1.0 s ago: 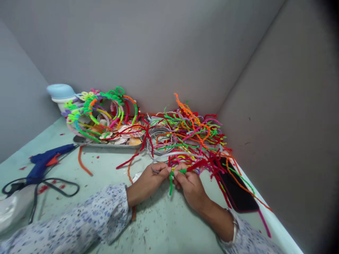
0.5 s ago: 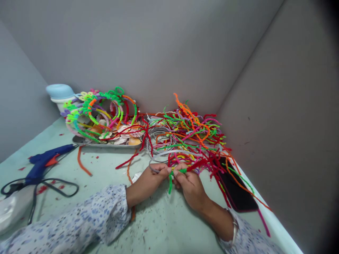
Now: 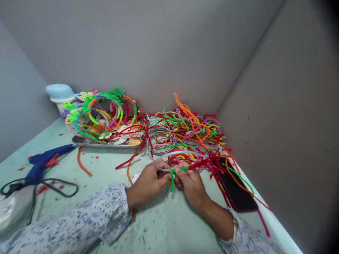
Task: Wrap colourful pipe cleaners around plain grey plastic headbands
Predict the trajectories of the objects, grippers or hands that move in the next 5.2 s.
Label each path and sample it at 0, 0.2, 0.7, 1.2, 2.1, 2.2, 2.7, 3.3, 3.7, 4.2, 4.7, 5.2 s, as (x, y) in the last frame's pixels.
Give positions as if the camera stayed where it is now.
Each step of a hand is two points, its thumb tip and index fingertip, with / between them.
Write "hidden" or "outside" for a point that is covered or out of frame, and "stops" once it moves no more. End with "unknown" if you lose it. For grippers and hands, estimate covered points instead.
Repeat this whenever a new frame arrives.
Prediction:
green pipe cleaner: (173, 176) (173, 176) (173, 175) (172, 174) (170, 169) (170, 168) (169, 169) (168, 169) (169, 170) (170, 168) (169, 169) (173, 167)
left hand: (172, 175)/(173, 177) (172, 174)/(172, 176) (171, 173)/(171, 175) (172, 174)/(170, 176) (173, 173)/(169, 177) (173, 172)/(169, 178) (172, 169)/(164, 178) (170, 168)/(164, 177) (170, 167)/(163, 177) (172, 167)/(167, 177) (171, 169)/(164, 178) (173, 171)/(169, 172)

